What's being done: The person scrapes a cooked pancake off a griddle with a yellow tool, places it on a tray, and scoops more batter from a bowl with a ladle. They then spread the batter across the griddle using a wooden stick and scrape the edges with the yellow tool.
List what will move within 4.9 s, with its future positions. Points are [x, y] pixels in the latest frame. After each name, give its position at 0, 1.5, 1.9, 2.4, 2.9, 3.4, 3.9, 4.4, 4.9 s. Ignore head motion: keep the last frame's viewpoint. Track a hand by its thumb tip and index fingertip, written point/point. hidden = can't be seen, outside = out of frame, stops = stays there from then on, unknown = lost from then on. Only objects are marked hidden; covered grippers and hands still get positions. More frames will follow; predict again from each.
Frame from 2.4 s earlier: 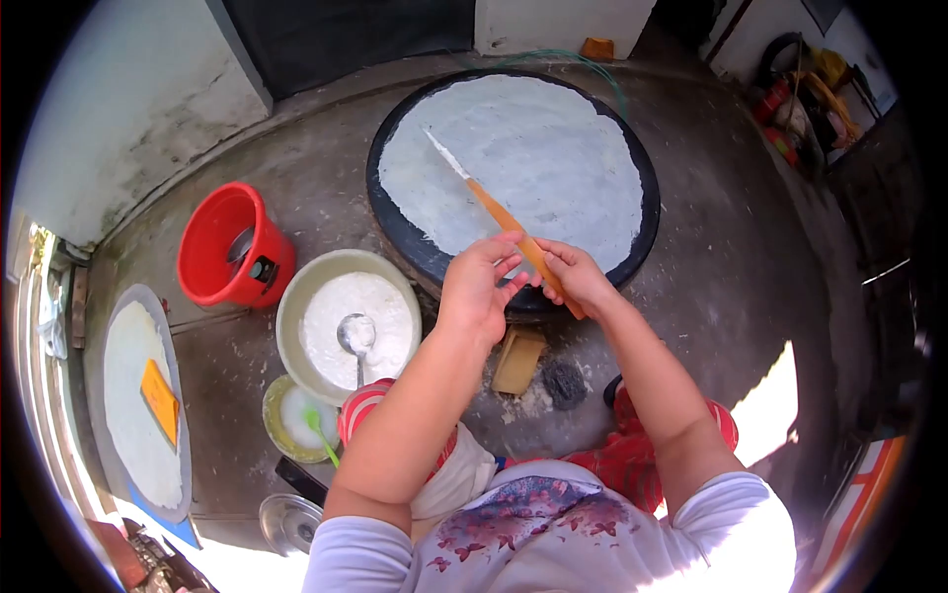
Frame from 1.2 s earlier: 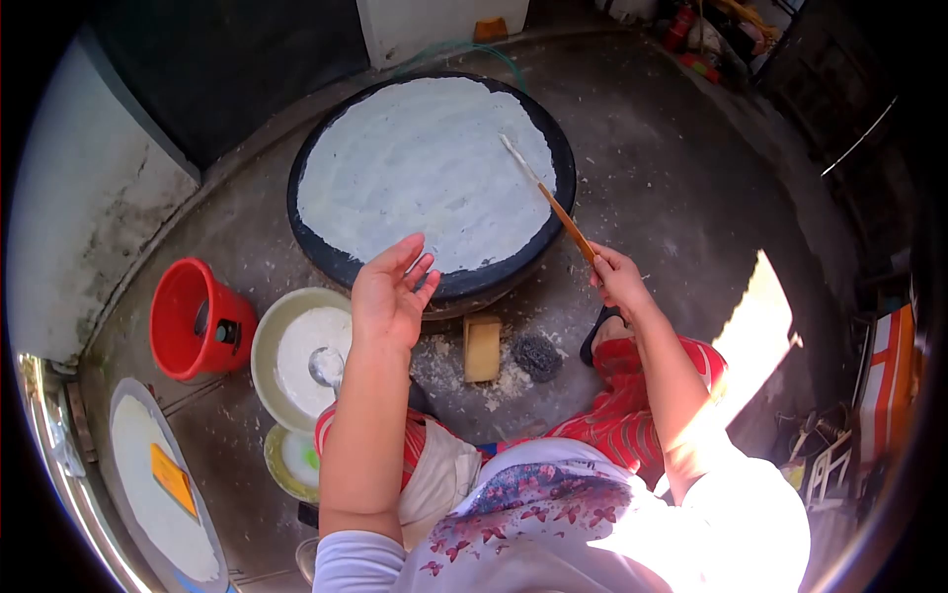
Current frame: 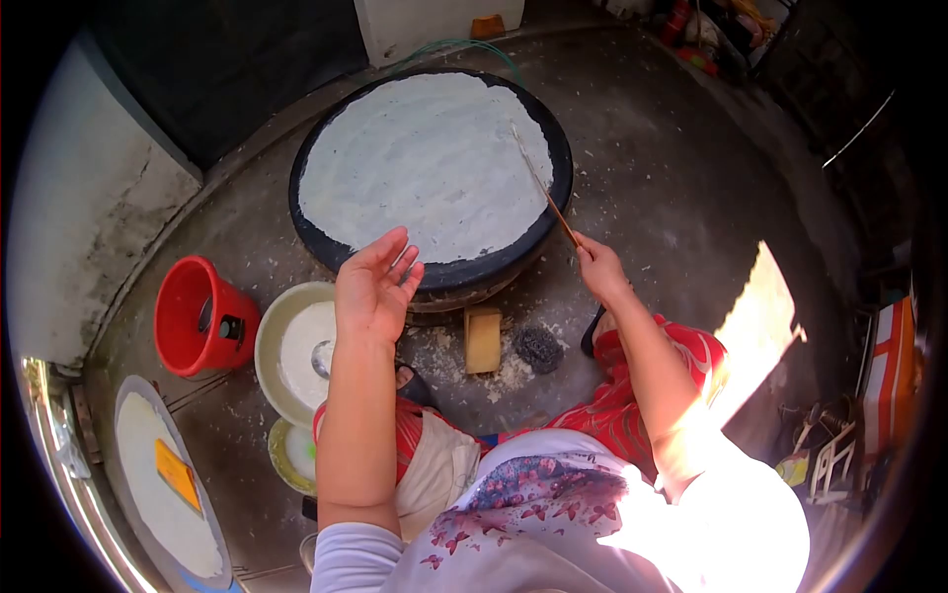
long wooden spreading stick: [550, 199] [327, 324] [300, 419] [302, 431] [299, 429] [297, 415] [311, 430] [302, 391] [331, 324]
left hand: [387, 241]/[400, 233] [333, 462]/[311, 465] [339, 477]/[342, 479] [328, 476]/[337, 476] [330, 478]/[338, 479] [335, 479]/[341, 480] [332, 496]/[329, 493] [341, 490]/[346, 488] [341, 472]/[337, 475]
right hand: [579, 248]/[575, 235] [426, 335]/[398, 308] [307, 398]/[308, 402] [310, 412]/[307, 411] [310, 402]/[310, 414] [315, 388]/[309, 390] [348, 384]/[328, 399] [350, 369]/[333, 366] [387, 353]/[377, 331]

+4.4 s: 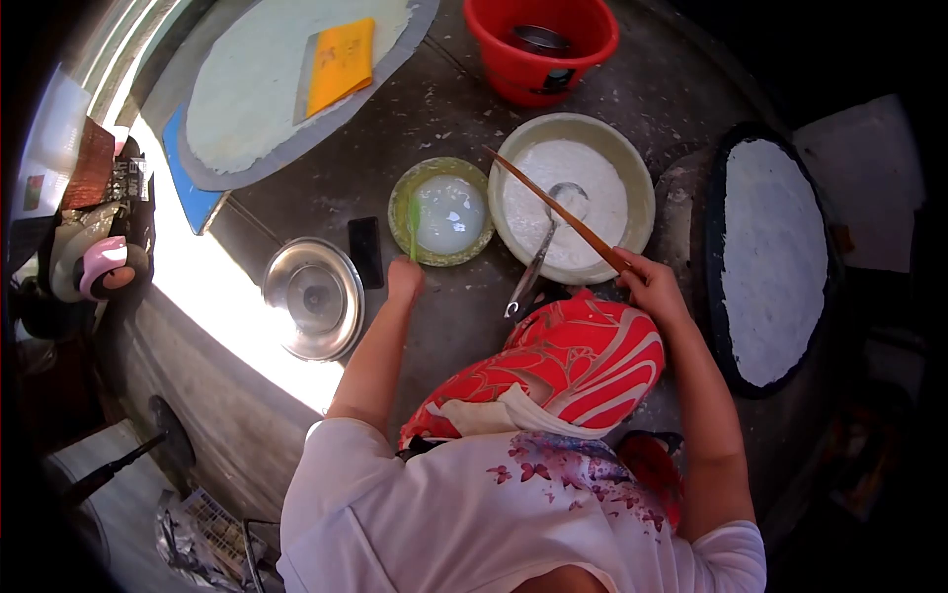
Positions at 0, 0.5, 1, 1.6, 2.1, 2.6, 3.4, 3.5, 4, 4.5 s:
long wooden spreading stick: [563, 213] [633, 217] [621, 220] [614, 234] stops
green plastic brush: [413, 230] [452, 226] [444, 250] stops
yellow scraper with metal blade: [338, 67] [338, 67] [343, 53] [523, 26] [777, 374] [814, 368] [825, 186] [806, 152] [711, 186] [808, 398]
left hand: [413, 263]/[417, 266] [453, 268]/[442, 261] [364, 89]/[353, 71] [504, 66]/[518, 38] [725, 353]/[766, 330] [696, 354]/[697, 308] [727, 289]/[713, 257] [725, 290]/[711, 257] [704, 333]/[697, 289] [669, 353]/[677, 317]
right hand: [625, 276]/[617, 252] [628, 293]/[638, 270] [618, 329]/[621, 314] [693, 348]/[709, 332] [784, 394]/[789, 393] [818, 372]/[824, 380] [834, 204]/[841, 190] [820, 164]/[824, 148] [766, 196]/[762, 188] [810, 401]/[812, 407]

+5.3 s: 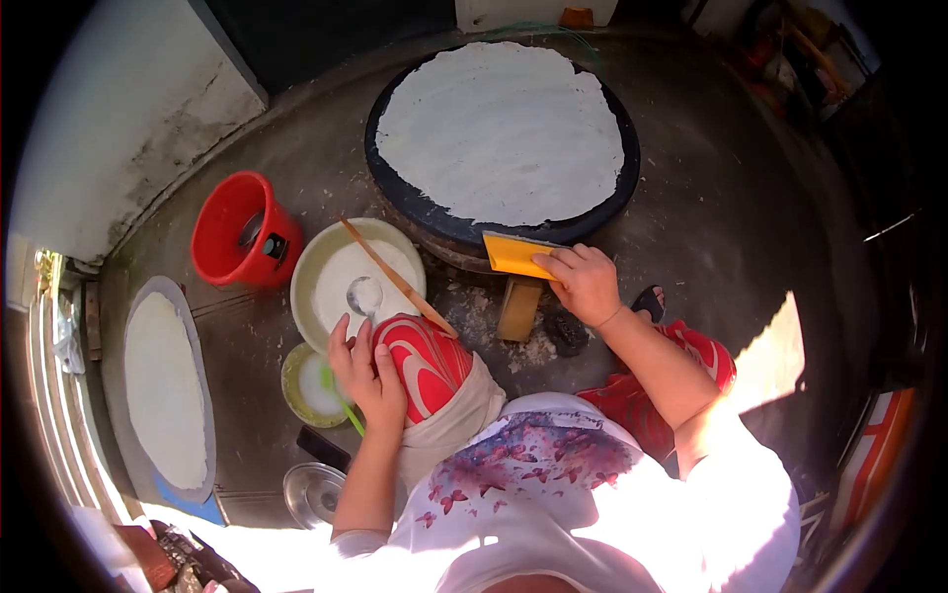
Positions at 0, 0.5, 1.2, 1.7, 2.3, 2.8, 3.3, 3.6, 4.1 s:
yellow scraper with metal blade: [521, 255] [428, 224] [345, 166] [398, 129] [482, 242] [472, 189] [470, 180] [489, 242] [512, 286]
large thin white pancake: [499, 133] [499, 133] [499, 133] [499, 133] [499, 133] [503, 128] [517, 106] [507, 100] [506, 127]
left hand: [380, 350]/[368, 326] [376, 346]/[366, 321] [378, 348]/[363, 317] [365, 325]/[352, 298] [430, 202]/[437, 177] [450, 152]/[452, 150] [476, 94]/[479, 90] [463, 120]/[477, 110] [477, 199]/[487, 186]
right hand: [555, 279]/[542, 258] [463, 238]/[447, 225] [371, 183]/[368, 177] [423, 138]/[421, 118] [505, 261]/[488, 243] [488, 222]/[479, 205] [494, 207]/[491, 192] [525, 271]/[516, 242] [541, 308]/[531, 283]

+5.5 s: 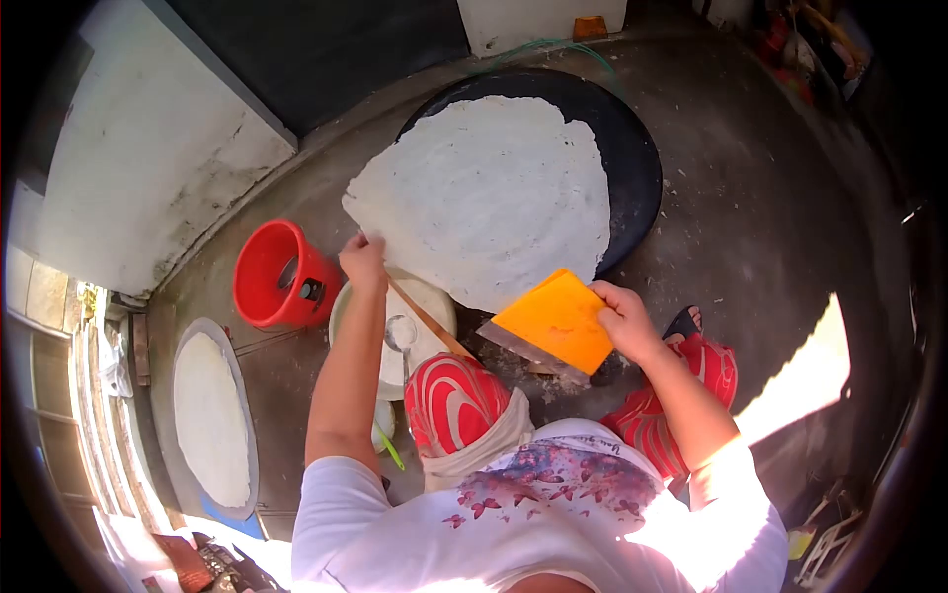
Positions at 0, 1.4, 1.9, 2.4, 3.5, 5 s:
long wooden spreading stick: [418, 311] [418, 311] [418, 311] [418, 311] [418, 311] [490, 251]
yellow scraper with metal blade: [554, 323] [271, 383] [475, 263] [508, 256] [227, 419] [229, 418]
large thin white pancake: [486, 200] [187, 423] [217, 424] stops
left hand: [382, 234]/[377, 234] [214, 495]/[202, 480] [237, 495]/[233, 487] [247, 486]/[236, 470] [234, 436]/[236, 430] [406, 378]/[422, 380]
right hand: [600, 311]/[583, 298] [226, 341]/[207, 328] [441, 214]/[431, 197] [481, 230]/[479, 223] [466, 334]/[484, 312] [585, 326]/[567, 289]

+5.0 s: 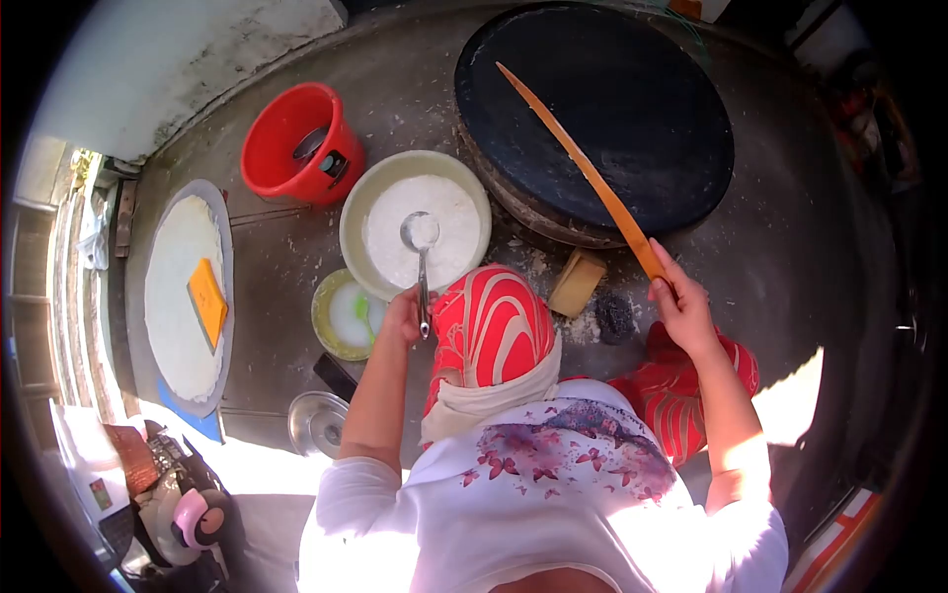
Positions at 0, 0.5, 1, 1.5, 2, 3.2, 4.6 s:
long wooden spreading stick: [590, 172] [571, 182] [558, 205] [552, 206] [555, 205] [552, 198] [547, 108]
metal ladle: [422, 264] [426, 268] [384, 261] [405, 263] [393, 231] [410, 261] [475, 95]
left hand: [420, 285]/[437, 292] [407, 301]/[402, 298] [391, 303]/[388, 305] [389, 299]/[387, 305] [388, 280]/[398, 281] [392, 304]/[411, 302] [492, 134]/[488, 122]
right hand: [657, 284]/[654, 240] [640, 291]/[637, 251] [633, 301]/[627, 262] [626, 305]/[622, 265] [624, 305]/[620, 265] [626, 298]/[621, 283] [609, 178]/[601, 146]

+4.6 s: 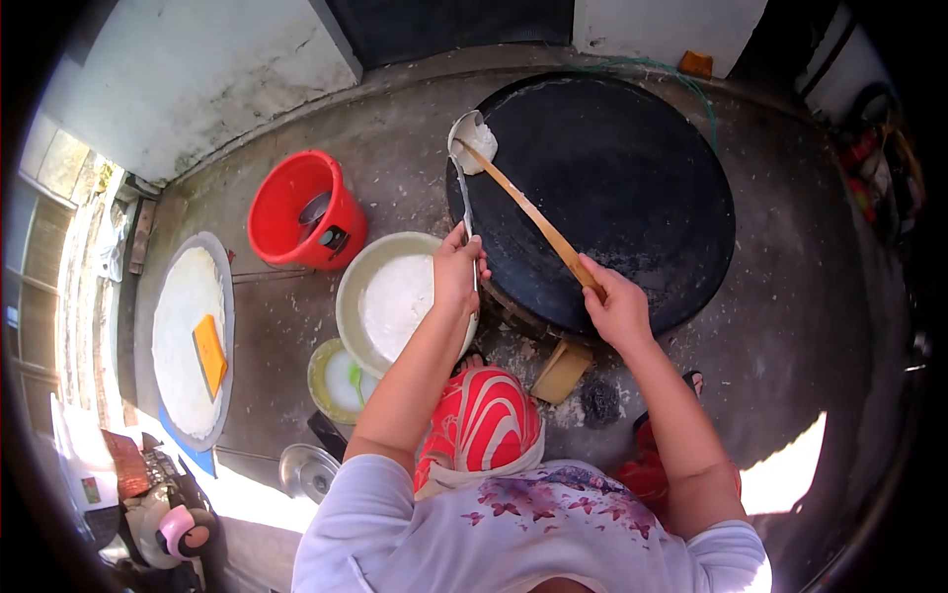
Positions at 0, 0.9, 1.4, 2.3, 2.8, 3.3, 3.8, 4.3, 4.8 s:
long wooden spreading stick: [533, 213] [545, 191] [530, 176] [569, 131] [545, 134] [618, 131] [571, 150] [648, 130] [658, 155]
metal ladle: [465, 193] [458, 92] [409, 180] [419, 324] [420, 327] [421, 326] [417, 325] [418, 329] [411, 329]
left hand: [478, 238]/[477, 222] [442, 118]/[475, 104] [389, 229]/[418, 211] [407, 357]/[423, 346] [413, 356]/[426, 346] [410, 357]/[423, 346] [409, 353]/[424, 343] stops
right hand: [590, 289]/[585, 256] [606, 253]/[587, 222] [581, 241]/[574, 212] [602, 185]/[600, 162] [582, 199]/[579, 167] [635, 196]/[638, 168] [593, 230]/[599, 192] [652, 189]/[665, 165] [649, 229]/[670, 199]

